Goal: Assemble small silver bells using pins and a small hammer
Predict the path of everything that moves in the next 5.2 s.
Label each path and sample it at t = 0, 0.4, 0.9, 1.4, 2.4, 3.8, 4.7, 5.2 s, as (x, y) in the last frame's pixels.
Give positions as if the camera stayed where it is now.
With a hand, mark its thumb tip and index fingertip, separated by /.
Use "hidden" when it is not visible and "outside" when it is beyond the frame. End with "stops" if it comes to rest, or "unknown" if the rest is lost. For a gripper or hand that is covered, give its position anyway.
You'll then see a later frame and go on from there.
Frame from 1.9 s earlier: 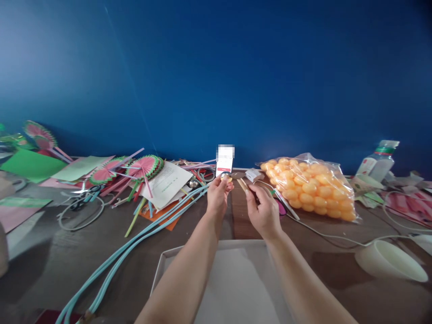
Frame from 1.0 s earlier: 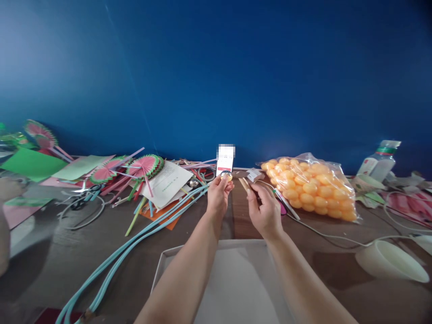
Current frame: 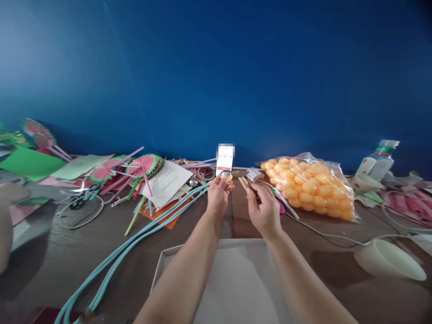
small silver bell: (227, 176) (227, 176) (227, 177) (228, 178) (211, 180) (222, 178) (246, 185) (246, 184)
small hammer with wooden handle: (246, 186) (248, 186) (246, 187) (245, 188) (261, 216) (248, 221) (253, 225) (253, 225)
left hand: (228, 173)/(229, 175) (226, 173)/(226, 175) (225, 173)/(226, 175) (227, 174)/(226, 175) (208, 175)/(211, 178) (217, 171)/(224, 176) (244, 183)/(248, 184) (244, 184)/(248, 184)
right hand: (250, 191)/(248, 184) (251, 191)/(249, 185) (250, 192)/(247, 184) (249, 192)/(247, 184) (241, 202)/(239, 199) (238, 205)/(235, 201) (247, 189)/(248, 181) (248, 189)/(250, 179)

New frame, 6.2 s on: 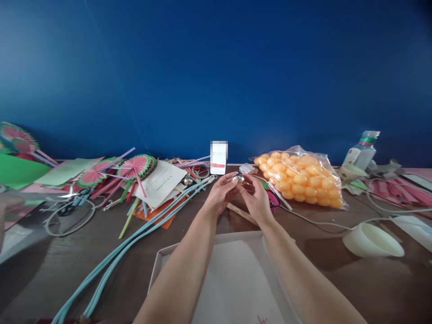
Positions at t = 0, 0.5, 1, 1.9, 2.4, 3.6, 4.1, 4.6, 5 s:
small silver bell: (239, 178) (241, 179) (234, 178) (231, 179) (231, 180) (212, 177) (217, 176) (221, 177) (222, 175)
left hand: (238, 180)/(237, 173) (237, 178)/(238, 173) (233, 175)/(232, 174) (229, 175)/(230, 176) (229, 174)/(230, 176) (210, 171)/(213, 177) (215, 172)/(218, 175) stops
right hand: (238, 184)/(242, 174) (240, 184)/(241, 172) (256, 182)/(254, 176) (269, 201)/(264, 201) (270, 202)/(265, 204) (212, 179)/(215, 181) (219, 179)/(221, 180) (227, 173)/(229, 175) (226, 174)/(226, 175)

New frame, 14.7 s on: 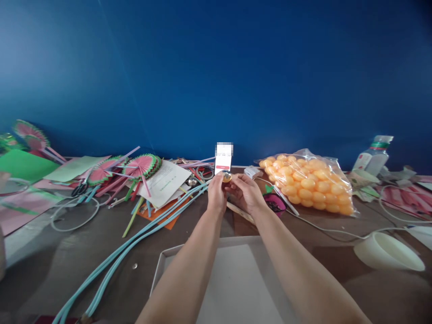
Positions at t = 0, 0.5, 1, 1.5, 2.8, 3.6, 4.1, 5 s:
small silver bell: (227, 177) (227, 178) (228, 177) (227, 178) (215, 177) stops
small hammer with wooden handle: (242, 213) (242, 213) (242, 213) (242, 213) (249, 218) (234, 183) (240, 190) (242, 190)
left hand: (224, 172)/(227, 174) (225, 173)/(228, 175) (225, 172)/(228, 173) (225, 174)/(228, 174) (208, 173)/(213, 174) stops
right hand: (233, 176)/(235, 179) (231, 176)/(234, 179) (236, 173)/(235, 180) (231, 176)/(233, 180) (234, 202)/(234, 195) (232, 182)/(229, 169) stops

